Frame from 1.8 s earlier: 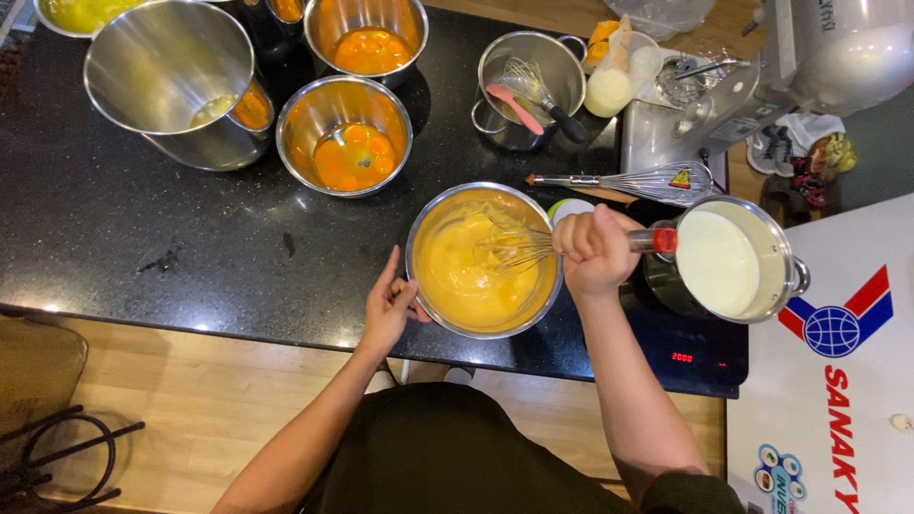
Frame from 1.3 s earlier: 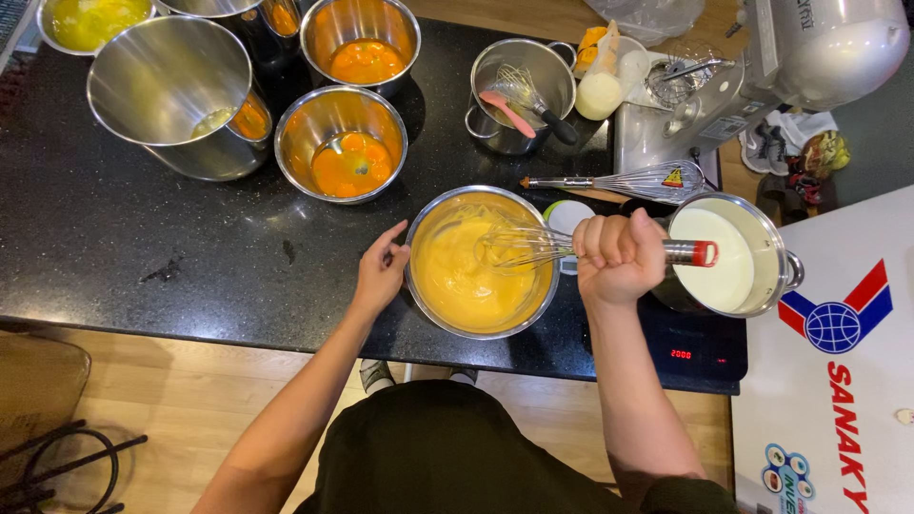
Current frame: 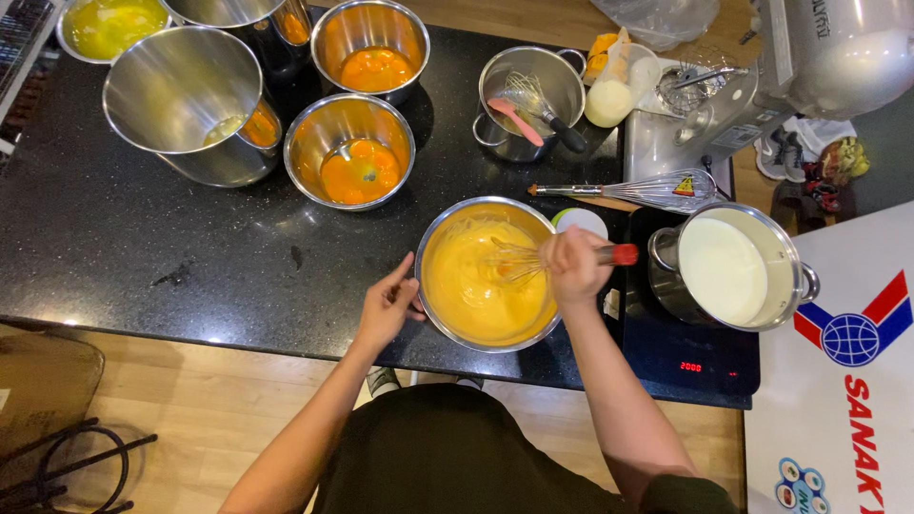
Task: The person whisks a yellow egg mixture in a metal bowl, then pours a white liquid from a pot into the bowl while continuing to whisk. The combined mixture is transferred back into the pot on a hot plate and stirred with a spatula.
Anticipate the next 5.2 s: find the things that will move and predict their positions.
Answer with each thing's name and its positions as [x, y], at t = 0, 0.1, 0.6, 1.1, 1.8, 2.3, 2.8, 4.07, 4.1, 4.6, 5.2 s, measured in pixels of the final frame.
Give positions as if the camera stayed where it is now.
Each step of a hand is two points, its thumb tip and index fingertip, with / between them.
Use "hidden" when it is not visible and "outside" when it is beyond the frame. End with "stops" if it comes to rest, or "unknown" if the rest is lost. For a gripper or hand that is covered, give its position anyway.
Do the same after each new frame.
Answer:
wire whisk with red-tipped handle: [550, 258] [558, 256] [525, 259] [522, 256] [506, 261] [507, 274] [497, 264] [535, 258] [536, 250] [567, 228] [540, 248]
left hand: [415, 285]/[410, 256] [414, 276]/[409, 250] [420, 250]/[424, 236] [437, 277]/[426, 235] [424, 269]/[408, 228] [419, 283]/[404, 239] [415, 281]/[399, 238] [418, 291]/[406, 248] [418, 291]/[406, 249] [417, 286]/[404, 245] [404, 282]/[400, 243]
right hand: [575, 232]/[574, 271] [602, 222]/[595, 264] [528, 236]/[541, 242] [572, 238]/[553, 259] [517, 228]/[522, 263] [533, 235]/[534, 262] [514, 220]/[515, 251] [524, 215]/[543, 240] [530, 209]/[548, 236] [630, 177]/[628, 223] [598, 216]/[581, 235]

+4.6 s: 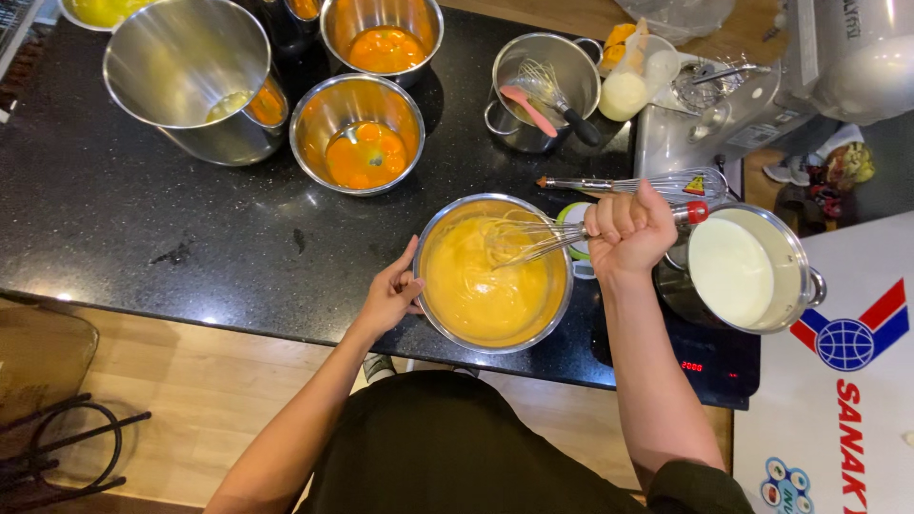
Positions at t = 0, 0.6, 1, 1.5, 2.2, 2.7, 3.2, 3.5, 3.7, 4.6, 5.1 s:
wire whisk with red-tipped handle: [583, 231] [553, 250] [535, 253] [502, 244] [464, 222] [500, 204] [454, 243] [486, 215] [437, 288] [535, 247] [558, 252]
left hand: [425, 282]/[413, 239] [412, 277]/[409, 237] [409, 269]/[405, 231] [418, 269]/[413, 232] [420, 267]/[419, 233] [417, 267]/[418, 237] [415, 265]/[416, 236] [412, 265]/[414, 236] [411, 263]/[416, 238] [422, 263]/[425, 230] [420, 268]/[420, 235]
right hand: [652, 182]/[647, 230] [614, 220]/[595, 238] [573, 216]/[557, 232] [547, 208]/[534, 245] [460, 172]/[474, 186] [495, 142]/[506, 161] [438, 199]/[443, 217] [457, 176]/[462, 188] [390, 289]/[409, 291] [556, 210]/[555, 236] [567, 211]/[577, 236]

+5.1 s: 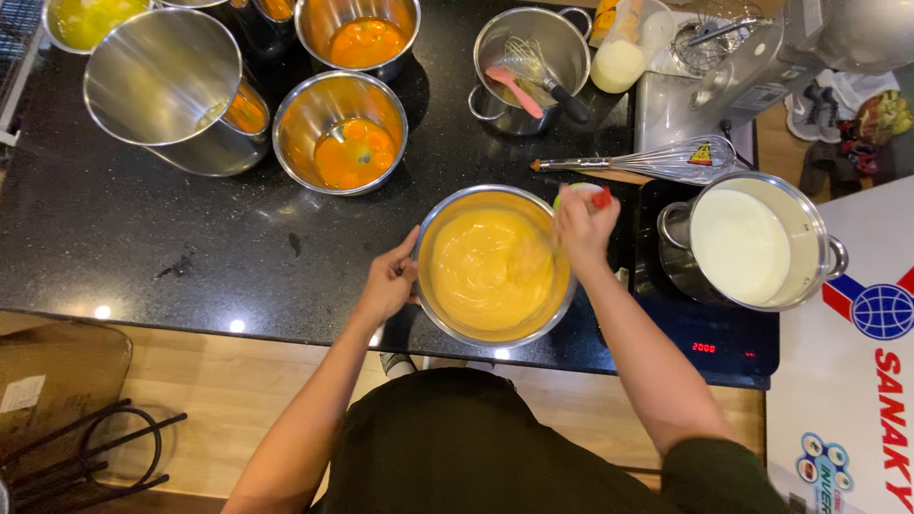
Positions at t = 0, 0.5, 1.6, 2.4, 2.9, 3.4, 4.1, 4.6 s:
wire whisk with red-tipped handle: [557, 236] [482, 209] [516, 249] [533, 255] [531, 237] [451, 268] [481, 217] [533, 218]
metal bowl of yellow egg mixture: [496, 266] [491, 273] [505, 287] [504, 298] [483, 280] [495, 267] stops
left hand: [418, 264]/[416, 229] [415, 270]/[412, 234] [416, 281]/[413, 255] [424, 264]/[433, 237] [410, 252]/[419, 222] [417, 247]/[421, 219] [418, 255]/[423, 226] [416, 259]/[420, 232]
right hand: [564, 192]/[577, 217] [455, 179]/[454, 192] [517, 214]/[518, 239] [552, 211]/[541, 243] [559, 185]/[554, 214] [414, 246]/[437, 261] [445, 178]/[450, 199] [529, 168]/[530, 189]

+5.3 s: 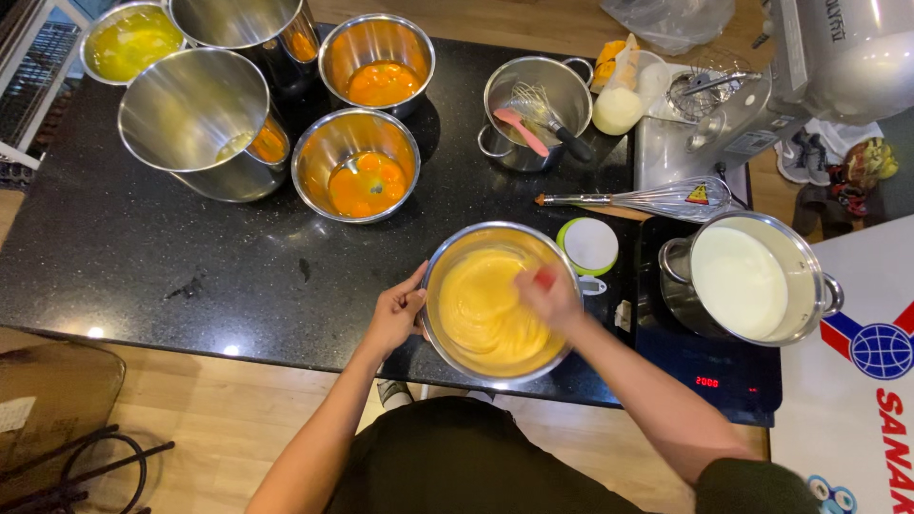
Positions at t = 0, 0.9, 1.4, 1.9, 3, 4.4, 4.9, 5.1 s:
wire whisk with red-tipped handle: [526, 304] [507, 281] [507, 270] [513, 273] [591, 283] [561, 305] [569, 313] [576, 314]
left hand: [424, 293]/[426, 264] [421, 293]/[419, 265] [422, 297]/[418, 267] [428, 293]/[423, 263] [436, 305]/[429, 272] [427, 300]/[420, 263] [419, 281]/[408, 265] [433, 273]/[420, 259]
right hand: [519, 280]/[525, 293] [523, 251]/[531, 273] [540, 241]/[539, 265] [542, 241]/[543, 263] [640, 242]/[647, 278] [626, 290]/[613, 300] [638, 340]/[623, 329] [639, 356]/[634, 356]

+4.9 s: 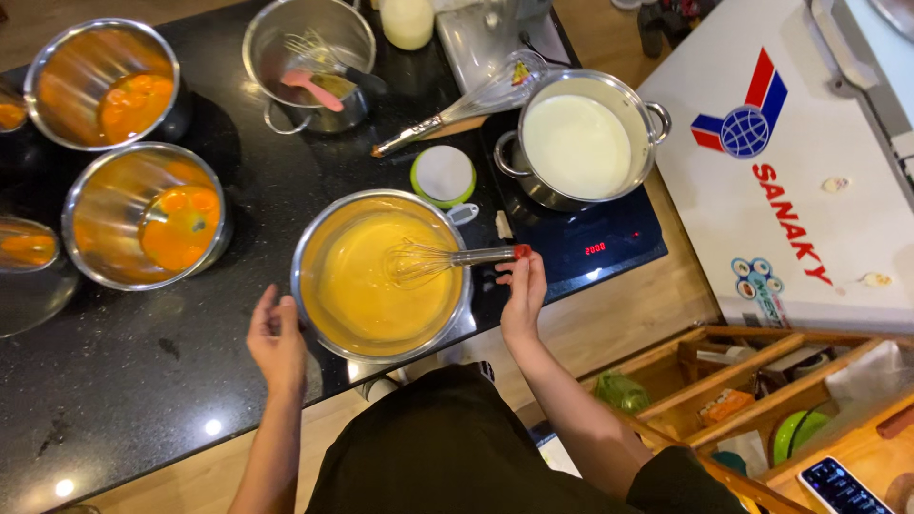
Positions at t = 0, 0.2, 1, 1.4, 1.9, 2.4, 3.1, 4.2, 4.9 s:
wire whisk with red-tipped handle: [457, 258] [463, 256] [463, 256] [463, 256] [463, 256] [463, 256] [430, 259] [429, 276] [460, 255]
metal bowl of yellow egg mixture: [380, 276] [380, 276] [380, 276] [380, 276] [380, 276] [380, 276] [382, 288] [387, 272] [405, 273]
left hand: [290, 299]/[275, 287] [296, 287]/[277, 277] [400, 204]/[399, 191] [309, 248]/[302, 246] [310, 249]/[309, 242] [316, 255]/[306, 248] [303, 301]/[297, 267] [318, 310]/[299, 279] [342, 320]/[316, 286]
right hand: [523, 258]/[510, 252] [538, 269]/[535, 270] [656, 240]/[668, 235] [677, 231]/[677, 230] [669, 232]/[674, 234] [597, 241]/[602, 235] [452, 217]/[442, 238] [428, 239]/[451, 271] [452, 213]/[467, 239]

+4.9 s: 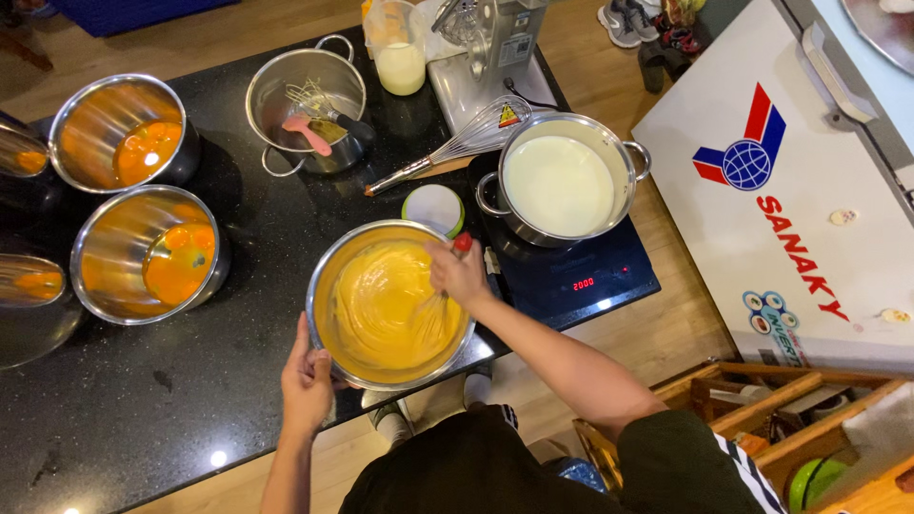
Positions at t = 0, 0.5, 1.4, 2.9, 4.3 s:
wire whisk with red-tipped handle: [444, 286] [385, 299] [415, 292] [435, 286] [435, 286]
two-handled steel pot of milk: [563, 180] [563, 180] [563, 180] [516, 167] [309, 262]
left hand: [327, 354]/[302, 321] [320, 348]/[296, 315] [314, 351]/[275, 326] [430, 167]/[429, 179] [210, 301]/[225, 317]
right hand: [430, 246]/[445, 271] [390, 269]/[406, 300] [460, 308]/[486, 285] [642, 111]/[621, 112] [398, 213]/[402, 205]

